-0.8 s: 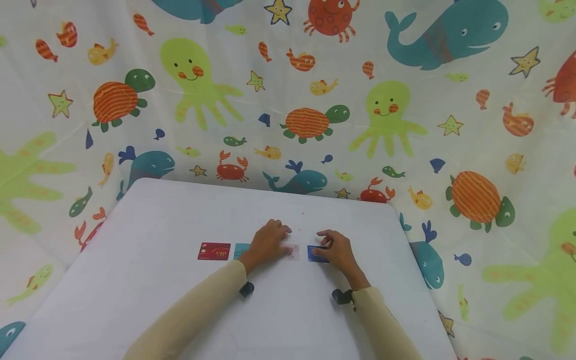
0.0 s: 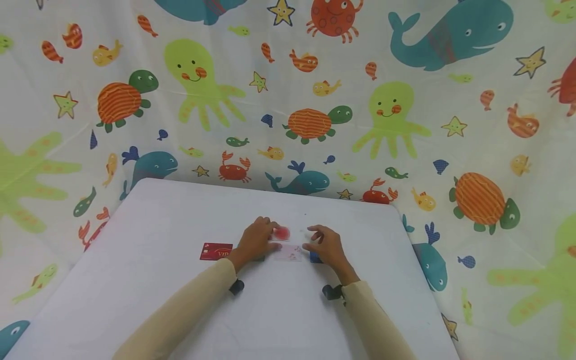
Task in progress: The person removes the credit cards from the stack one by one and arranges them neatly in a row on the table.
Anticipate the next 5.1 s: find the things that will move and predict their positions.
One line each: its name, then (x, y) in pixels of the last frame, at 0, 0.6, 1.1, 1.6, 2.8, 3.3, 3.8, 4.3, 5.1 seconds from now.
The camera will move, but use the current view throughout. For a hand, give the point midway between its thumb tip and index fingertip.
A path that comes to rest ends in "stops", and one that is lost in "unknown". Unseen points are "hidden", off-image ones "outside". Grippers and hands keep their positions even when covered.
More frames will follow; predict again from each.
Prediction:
white card with red circle: (280, 233) (280, 233) (280, 233) (278, 233) (280, 230) (287, 231) (288, 231) (293, 232) (296, 234)
left hand: (276, 238) (269, 235) (265, 232) (265, 232) (268, 228) (275, 230) (277, 230) (281, 232) (284, 234)
right hand: (301, 237) (294, 235) (287, 233) (282, 233) (282, 230) (287, 231) (289, 231) (294, 233) (297, 235)

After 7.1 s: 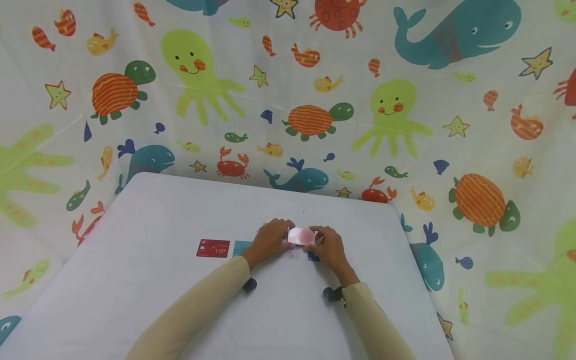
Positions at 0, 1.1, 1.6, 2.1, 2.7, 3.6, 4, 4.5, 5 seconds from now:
white card with red circle: (301, 236) (305, 237) (309, 238) (312, 239) (315, 241) (321, 242) (325, 243) (331, 246) (336, 248)
left hand: (291, 236) (295, 236) (298, 237) (301, 239) (303, 239) (307, 241) (310, 242) (315, 244) (320, 245)
right hand: (303, 237) (307, 237) (311, 238) (314, 240) (316, 241) (322, 243) (327, 244) (332, 247) (336, 249)

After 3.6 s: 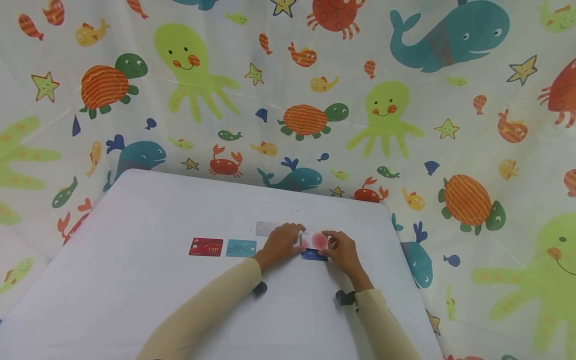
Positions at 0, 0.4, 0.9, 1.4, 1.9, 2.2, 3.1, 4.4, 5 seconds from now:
white card with red circle: (315, 241) (319, 242) (325, 245) (330, 246) (334, 249) (336, 249) (341, 251) (346, 253) (346, 253)
left hand: (301, 239) (304, 241) (309, 243) (314, 244) (317, 247) (319, 248) (325, 250) (330, 252) (329, 253)
right hand: (316, 242) (321, 243) (326, 245) (329, 247) (334, 250) (336, 251) (341, 253) (348, 254) (350, 254)

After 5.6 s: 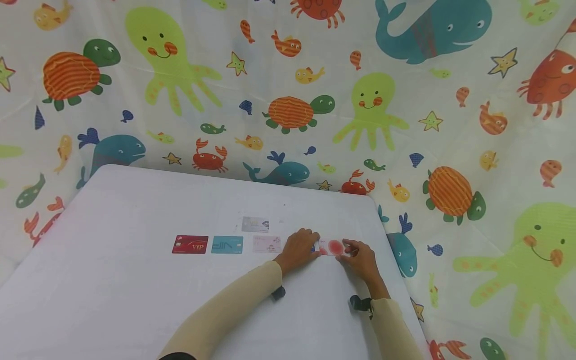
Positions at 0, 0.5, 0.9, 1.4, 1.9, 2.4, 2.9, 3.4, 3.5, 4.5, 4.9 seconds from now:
left hand: (317, 246) (314, 244) (308, 239) (303, 236) (290, 231) (277, 228) (263, 225) (253, 225) (251, 225) (240, 225) (238, 225)
right hand: (337, 249) (338, 243) (332, 238) (327, 234) (318, 230) (306, 228) (296, 226) (288, 226) (287, 226) (270, 225) (265, 225)

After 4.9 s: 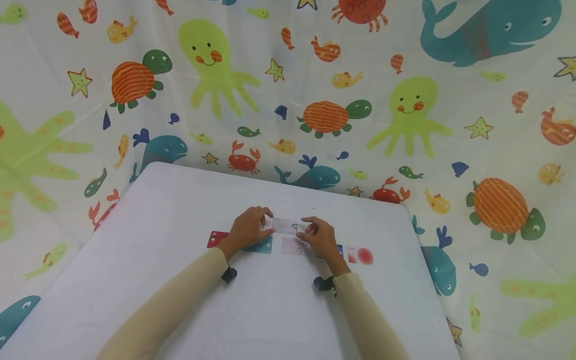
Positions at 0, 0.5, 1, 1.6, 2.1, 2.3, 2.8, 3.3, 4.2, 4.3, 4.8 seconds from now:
pale silver-white card: (285, 226) (285, 226) (285, 226) (285, 226) (285, 224) (286, 224) (290, 223) (301, 224) (317, 227) (319, 228) (328, 232)
left hand: (268, 225) (270, 224) (270, 225) (271, 224) (271, 224) (271, 224) (277, 224) (287, 224) (300, 225) (302, 226) (312, 228)
right hand: (294, 226) (292, 226) (290, 227) (290, 227) (290, 226) (290, 226) (294, 224) (303, 225) (319, 228) (321, 228) (330, 232)

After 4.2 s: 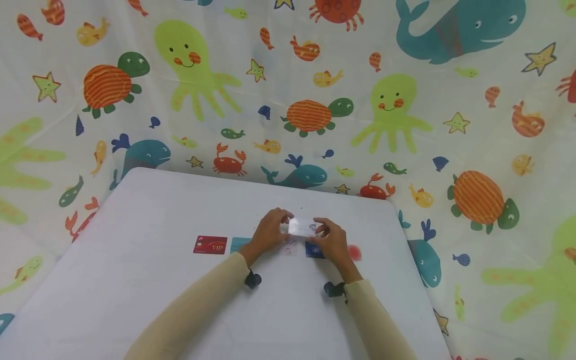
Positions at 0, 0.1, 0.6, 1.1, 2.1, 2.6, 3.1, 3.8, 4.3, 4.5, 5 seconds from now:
pale silver-white card: (302, 227) (305, 228) (314, 231) (323, 234) (337, 238) (345, 241) (351, 244) (359, 247) (363, 249) (364, 250) (369, 250)
left hand: (287, 225) (289, 226) (299, 228) (309, 231) (324, 236) (329, 238) (334, 241) (341, 242) (346, 245) (347, 246) (352, 247)
right hand: (306, 227) (308, 228) (317, 231) (327, 234) (342, 240) (348, 242) (355, 245) (364, 248) (368, 250) (370, 250) (373, 251)

